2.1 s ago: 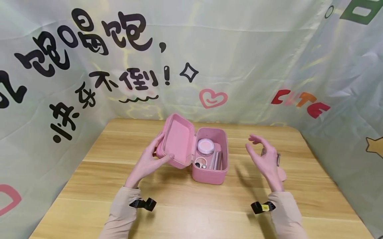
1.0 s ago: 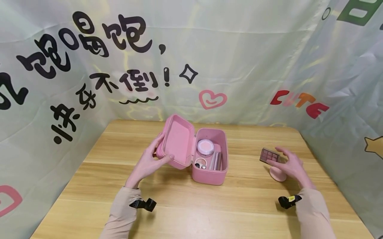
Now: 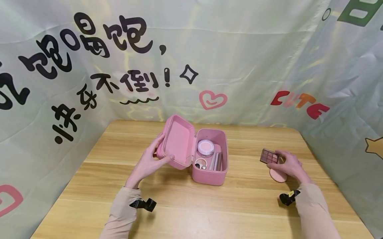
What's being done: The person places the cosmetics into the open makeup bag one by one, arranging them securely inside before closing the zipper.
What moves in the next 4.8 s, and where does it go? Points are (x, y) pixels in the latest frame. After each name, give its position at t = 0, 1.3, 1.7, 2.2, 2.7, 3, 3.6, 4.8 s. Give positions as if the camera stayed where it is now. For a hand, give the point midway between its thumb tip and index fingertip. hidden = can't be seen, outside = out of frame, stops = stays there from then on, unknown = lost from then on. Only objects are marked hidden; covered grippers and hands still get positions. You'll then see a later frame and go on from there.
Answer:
eyeshadow palette: (269, 157) (264, 152) (259, 149) (252, 142) (243, 138) (237, 138) (222, 137) (210, 141)
right hand: (276, 159) (271, 153) (266, 150) (258, 143) (249, 139) (242, 138) (227, 137) (213, 142)

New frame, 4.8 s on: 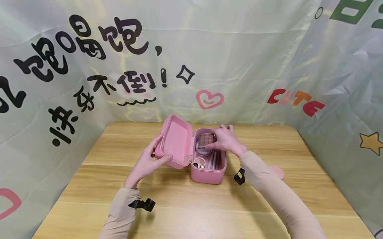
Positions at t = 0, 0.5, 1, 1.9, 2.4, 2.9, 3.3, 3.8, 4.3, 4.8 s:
right hand: (210, 141) (210, 144) (209, 146) (209, 145) (222, 137) (255, 149) (281, 158) (286, 162) (288, 170) (285, 175)

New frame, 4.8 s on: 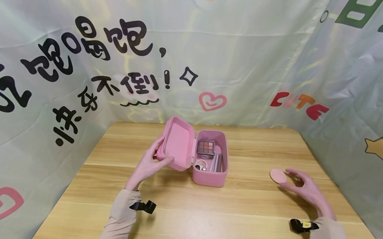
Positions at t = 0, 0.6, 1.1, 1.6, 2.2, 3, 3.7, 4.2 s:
round pink powder puff: (278, 176) (278, 176) (278, 176) (277, 176) (277, 175) (272, 166) (251, 151) (237, 146)
right hand: (288, 178) (286, 179) (285, 179) (284, 178) (282, 176) (275, 167) (254, 153) (239, 147)

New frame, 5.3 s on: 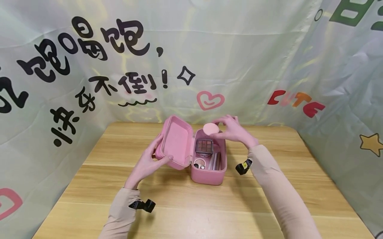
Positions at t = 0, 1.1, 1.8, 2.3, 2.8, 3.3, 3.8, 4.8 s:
round pink powder puff: (211, 129) (206, 142) stops
left hand: (170, 145) (170, 145) (171, 145) (170, 145) (171, 145) (167, 138) (171, 136) (194, 141)
right hand: (214, 131) (211, 146) (214, 146) (214, 135) (227, 137) (236, 141) (231, 138) (213, 137)

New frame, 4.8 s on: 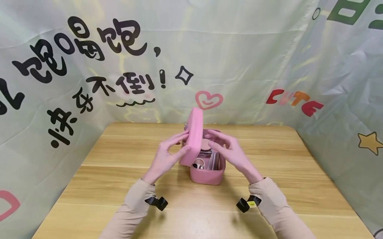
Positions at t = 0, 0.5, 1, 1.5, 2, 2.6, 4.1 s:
left hand: (192, 142) (195, 143) (186, 143) (189, 153) (192, 158) (195, 162) (193, 162)
right hand: (211, 137) (216, 137) (223, 139) (225, 143) (225, 147) (226, 148) (220, 159)

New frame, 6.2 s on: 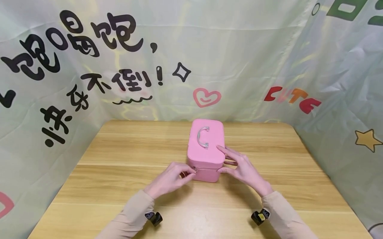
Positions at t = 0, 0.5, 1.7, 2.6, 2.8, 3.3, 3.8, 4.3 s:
left hand: (198, 177) (204, 179) (209, 180) (195, 162) (190, 150) stops
right hand: (221, 160) (219, 160) (214, 160) (214, 178) (211, 180) (212, 178) (209, 177) (213, 177)

